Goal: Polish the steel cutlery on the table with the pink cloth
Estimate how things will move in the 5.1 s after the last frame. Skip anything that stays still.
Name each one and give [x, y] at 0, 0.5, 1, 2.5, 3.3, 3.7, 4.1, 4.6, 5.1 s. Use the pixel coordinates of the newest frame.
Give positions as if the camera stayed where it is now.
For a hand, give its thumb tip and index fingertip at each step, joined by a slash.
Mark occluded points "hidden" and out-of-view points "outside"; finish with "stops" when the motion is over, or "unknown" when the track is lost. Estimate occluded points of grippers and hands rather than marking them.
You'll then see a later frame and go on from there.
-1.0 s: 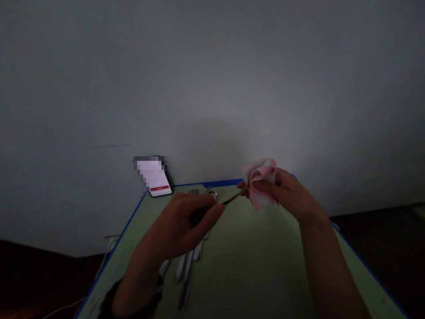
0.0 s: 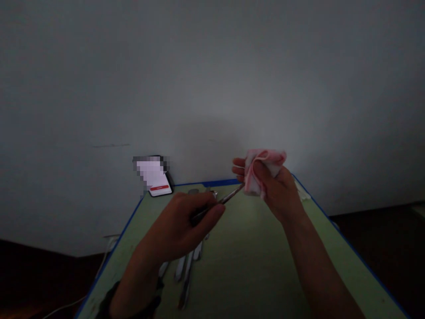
pink and white striped cloth: [262, 169] [261, 167] [258, 168] [254, 170] [251, 171] [248, 179] [257, 174] [248, 172] [243, 175]
round steel soup spoon: [232, 195] [234, 195] [234, 195] [234, 195] [233, 194] [224, 192] [229, 192] [236, 190] [235, 185]
left hand: [223, 208]/[208, 225] [233, 208]/[219, 223] [235, 208]/[222, 221] [237, 207]/[225, 220] [239, 207]/[227, 218] [214, 206]/[206, 218] [222, 203]/[215, 218] [238, 199]/[234, 213] [227, 204]/[226, 215]
right hand: [259, 162]/[244, 157] [262, 158]/[247, 152] [260, 158]/[245, 153] [255, 161]/[241, 158] [249, 163]/[238, 160] [243, 176]/[236, 174] [252, 172]/[244, 167] [252, 161]/[241, 164] [246, 166]/[239, 179]

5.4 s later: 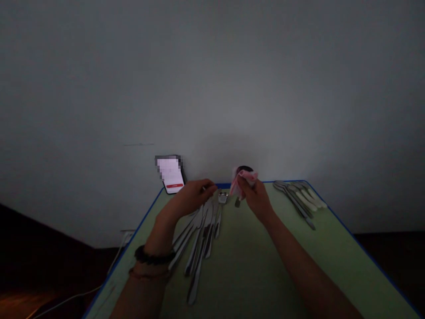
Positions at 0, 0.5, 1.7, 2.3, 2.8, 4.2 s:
pink and white striped cloth: [242, 181] [234, 194] [243, 212] [248, 204] [244, 209] [245, 208]
round steel soup spoon: [241, 187] [231, 190] [241, 210] [242, 204] [242, 208] [238, 209]
left hand: [218, 187]/[217, 193] [226, 189]/[226, 187] [234, 212]/[231, 219] [235, 213]/[232, 196] [237, 214]/[234, 200] [231, 205]/[231, 204]
right hand: [240, 178]/[237, 184] [230, 197]/[226, 195] [246, 212]/[241, 206] [251, 209]/[245, 200] [248, 212]/[242, 203] [248, 212]/[244, 203]

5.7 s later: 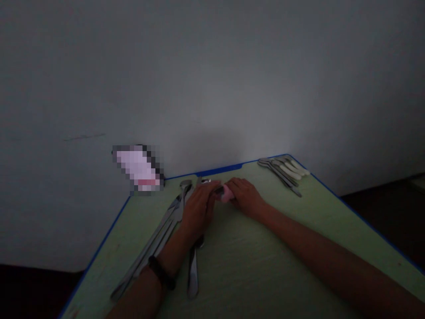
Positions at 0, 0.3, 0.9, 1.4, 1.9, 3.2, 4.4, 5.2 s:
pink and white striped cloth: [226, 193] [227, 195] [233, 183] [226, 197] [234, 182] [241, 176] [229, 191] [233, 191]
round steel soup spoon: [221, 191] [221, 193] [222, 185] [221, 197] [220, 183] [222, 178] [218, 168] [278, 150]
left hand: [215, 195]/[220, 184] [217, 197]/[214, 199] [204, 188]/[209, 191] [220, 201]/[218, 203] [198, 186]/[203, 193] [204, 187]/[204, 184] [216, 195]/[211, 181] [226, 207]/[228, 195]
right hand: [228, 197]/[225, 190] [230, 199]/[226, 191] [235, 186]/[230, 178] [230, 198]/[224, 191] [239, 186]/[233, 178] [240, 177]/[237, 177] [238, 178]/[234, 173] [281, 155]/[280, 157]

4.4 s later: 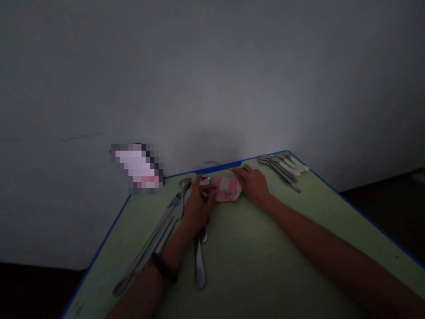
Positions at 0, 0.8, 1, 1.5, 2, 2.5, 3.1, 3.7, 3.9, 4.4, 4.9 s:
pink and white striped cloth: [228, 188] [232, 188] [232, 188] [232, 188] [232, 188] [232, 188] [217, 188] [218, 188] [218, 189] [228, 175] [240, 167]
round steel soup spoon: [216, 165] [277, 147] [280, 149] [278, 163] [276, 164] stops
slender steel spoon: [177, 208] [177, 208] [177, 208] [177, 208] [177, 208] [177, 208] [177, 208] [175, 205] [166, 197] [200, 188] [212, 188]
left hand: [216, 192]/[210, 178] [225, 204]/[227, 193] [225, 204]/[227, 192] [225, 204]/[227, 192] [225, 204]/[228, 192] [225, 204]/[228, 193] [190, 196]/[182, 193] [183, 200]/[177, 207] [177, 197]/[172, 205] [203, 188]/[206, 190] [213, 194]/[215, 187]
right hand: [237, 175]/[233, 170] [280, 151]/[279, 153] [283, 154]/[282, 156] [281, 165]/[280, 166] [281, 169]/[280, 167] [258, 169]/[257, 166] [224, 197]/[223, 185] [224, 197]/[222, 184] [224, 197]/[222, 184] [231, 185]/[230, 172] [246, 170]/[243, 168]

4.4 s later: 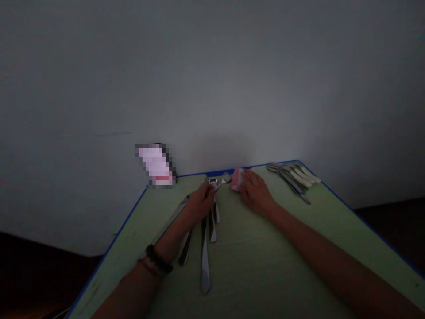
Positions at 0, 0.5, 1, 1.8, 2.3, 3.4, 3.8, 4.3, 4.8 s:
pink and white striped cloth: [238, 179] [251, 172] [244, 173] [238, 180] [257, 171] [249, 184] [246, 189] [248, 182] [244, 182]
slender steel spoon: [212, 189] [224, 190] [225, 193] [224, 194] [225, 192] [225, 192] [229, 197] stops
left hand: [215, 189]/[216, 191] [223, 195]/[226, 189] [224, 196]/[222, 195] [223, 197]/[222, 195] [224, 197]/[223, 193] [225, 196]/[224, 192] [228, 202]/[229, 197] [232, 203]/[229, 207] [232, 203]/[230, 209]
right hand: [241, 189]/[241, 177] [257, 175]/[253, 174] [253, 176]/[249, 174] [236, 195]/[241, 172] [263, 168]/[255, 172] unknown

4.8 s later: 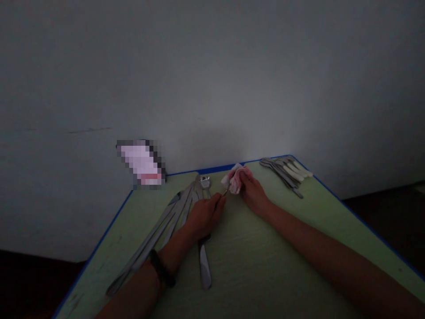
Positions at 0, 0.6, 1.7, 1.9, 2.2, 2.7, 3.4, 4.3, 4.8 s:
left hand: [224, 201]/[223, 207] [224, 200]/[224, 201] [227, 204]/[223, 208] [226, 204]/[223, 207] [227, 206]/[224, 213] [227, 208]/[223, 213] [227, 209]/[223, 217] [228, 212]/[225, 215] [229, 213]/[225, 215]
right hand: [241, 173]/[235, 176] [243, 170]/[239, 174] [241, 172]/[237, 172] [234, 179]/[229, 180] [248, 167]/[243, 169] [239, 174]/[237, 172] [243, 170]/[240, 169] [238, 173]/[234, 173] [237, 174]/[233, 175]

